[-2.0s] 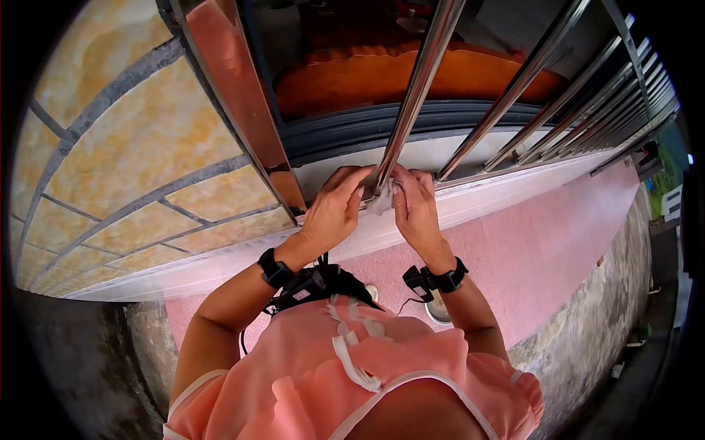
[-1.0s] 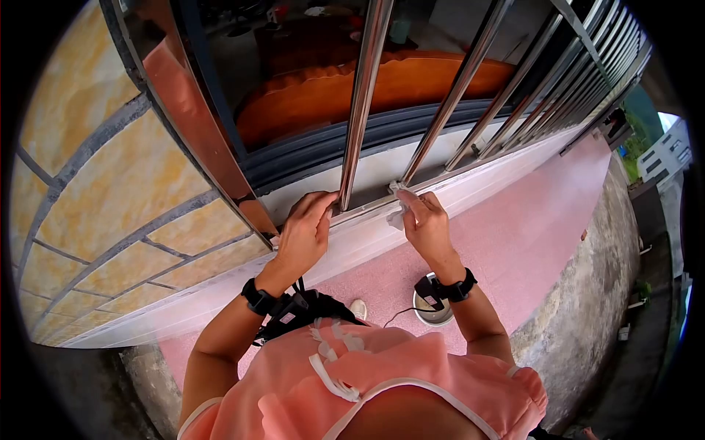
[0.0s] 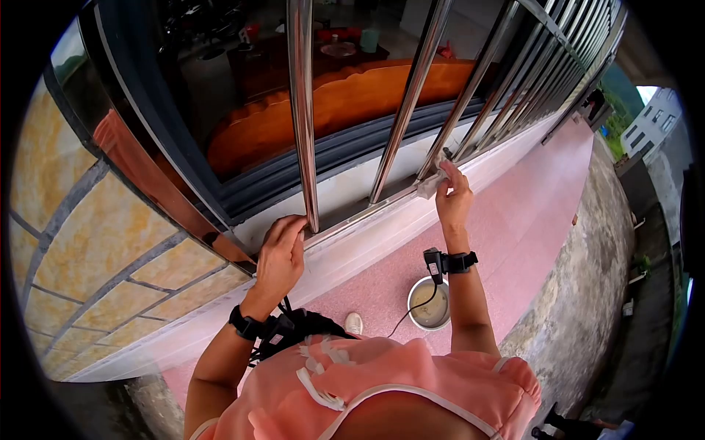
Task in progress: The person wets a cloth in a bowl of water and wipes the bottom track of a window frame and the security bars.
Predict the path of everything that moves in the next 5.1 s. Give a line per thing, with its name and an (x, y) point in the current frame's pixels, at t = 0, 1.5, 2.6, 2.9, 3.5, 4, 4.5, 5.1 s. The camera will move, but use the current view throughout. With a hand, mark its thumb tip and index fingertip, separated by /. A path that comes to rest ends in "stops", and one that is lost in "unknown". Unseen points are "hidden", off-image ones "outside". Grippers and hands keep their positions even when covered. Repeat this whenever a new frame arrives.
white cleaning cloth: (435, 177) (470, 150) (467, 154) (467, 154) (463, 159) (436, 141) (426, 133) (427, 156)
right hand: (447, 180)/(448, 159) (476, 158)/(472, 141) (460, 171)/(461, 153) (460, 174)/(463, 155) (477, 161)/(482, 152) (444, 141)/(446, 128) (439, 123)/(442, 121) (422, 154)/(426, 148)

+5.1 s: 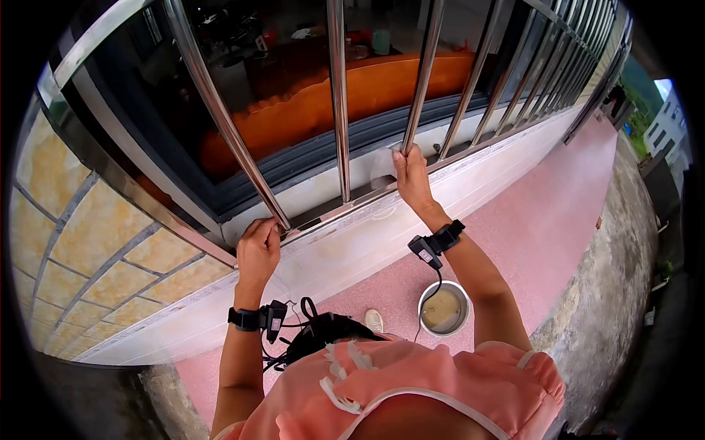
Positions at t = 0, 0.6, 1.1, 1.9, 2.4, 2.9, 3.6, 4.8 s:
white cleaning cloth: (401, 153) (390, 167) (437, 134) (456, 80) (482, 125) (500, 64) (512, 23) (466, 141)
right hand: (395, 151)/(401, 145) (393, 159)/(402, 152) (443, 130)/(453, 120) (466, 66)/(472, 76) (494, 121)/(493, 121) (510, 59)/(511, 67) (524, 11)/(527, 23) (465, 139)/(472, 131)

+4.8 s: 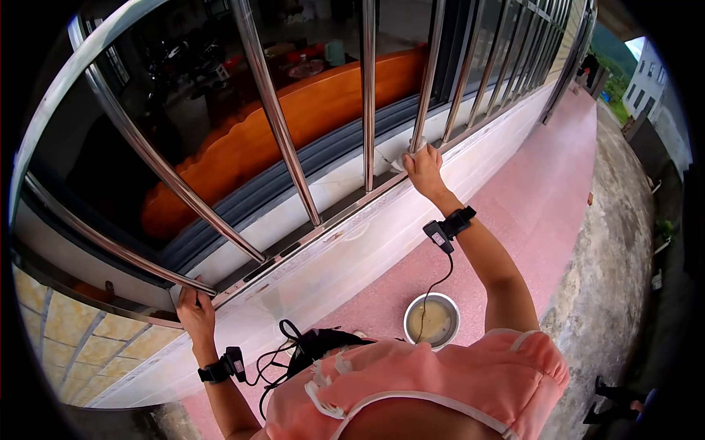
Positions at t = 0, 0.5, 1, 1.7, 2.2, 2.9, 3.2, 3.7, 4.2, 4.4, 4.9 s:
white cleaning cloth: (404, 159) (410, 168) (413, 159) (482, 38) (461, 7) (467, 5) (466, 27) (443, 136) (453, 136) (448, 142) (426, 156)
left hand: (197, 290)/(199, 278) (197, 290)/(198, 279) (198, 291)/(199, 289) (197, 294)/(198, 295) (198, 292)/(198, 279) stops
right hand: (402, 158)/(410, 146) (410, 165)/(421, 158) (410, 155)/(421, 147) (489, 31)/(495, 28) outside/(471, 6) outside (468, 17)/(476, 22) (443, 141)/(446, 132) (458, 150)/(448, 131) (448, 156)/(449, 138) (429, 165)/(427, 147)

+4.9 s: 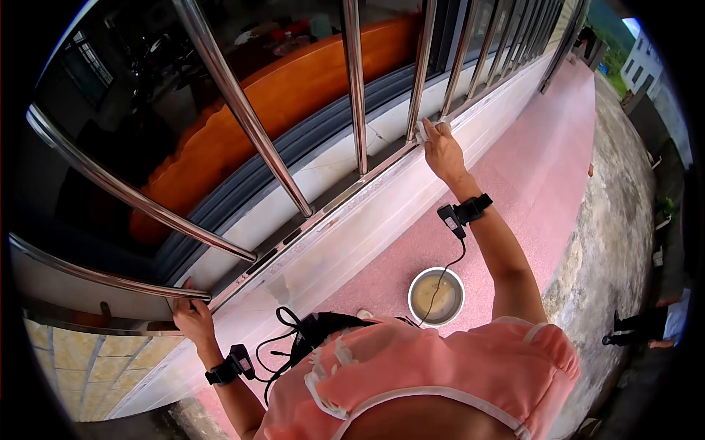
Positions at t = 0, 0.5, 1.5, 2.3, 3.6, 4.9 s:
white cleaning cloth: (424, 131) (422, 125) (411, 151) (426, 136) (459, 96) (466, 95)
right hand: (429, 141)/(425, 121) (420, 121)/(423, 128) (416, 150)/(413, 137) (420, 152)/(422, 123) (456, 118)/(458, 97) (438, 121)/(454, 94)

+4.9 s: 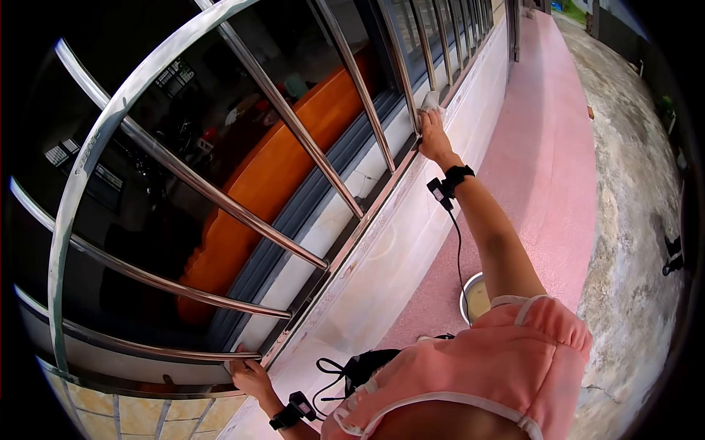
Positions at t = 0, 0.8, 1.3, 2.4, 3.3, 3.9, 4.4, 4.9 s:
white cleaning cloth: (431, 107) (416, 156) (410, 175) (379, 205) (338, 236) (333, 231) (330, 248) (313, 275)
left hand: (243, 361)/(242, 349) (244, 360)/(243, 348) (243, 359)/(242, 346) (246, 353)/(243, 343) (315, 365)/(313, 350) (348, 273)/(323, 243) (349, 290)/(325, 261) (325, 309)/(293, 277)
right hand: (416, 142)/(419, 112) (397, 174)/(411, 153) (386, 194)/(400, 170) (378, 240)/(368, 211) (357, 266)/(336, 239) (360, 254)/(335, 243) (353, 269)/(332, 260) (331, 299)/(316, 286)

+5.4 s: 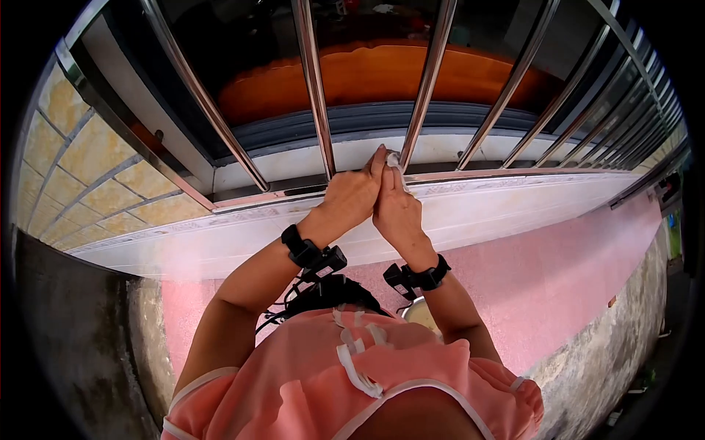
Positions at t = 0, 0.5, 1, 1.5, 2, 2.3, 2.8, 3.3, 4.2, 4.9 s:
white cleaning cloth: (391, 161) (364, 158) (336, 181) (334, 187) (336, 184) (326, 181) (284, 182) (279, 182) (244, 185) (234, 179)
left hand: (370, 190)/(377, 145) (344, 200)/(342, 158) (307, 230)/(309, 181) (298, 220)/(308, 179) (307, 222)/(314, 186) (302, 210)/(306, 178) (274, 222)/(268, 193) (263, 215)/(266, 193) (234, 219)/(240, 192) (234, 218)/(230, 187)
right hand: (381, 199)/(385, 170) (350, 203)/(348, 156) (320, 236)/(318, 208) (312, 228)/(314, 200) (331, 216)/(323, 195) (317, 219)/(309, 177) (287, 224)/(269, 184) (286, 225)/(271, 189) (266, 219)/(255, 206) (248, 219)/(242, 200)

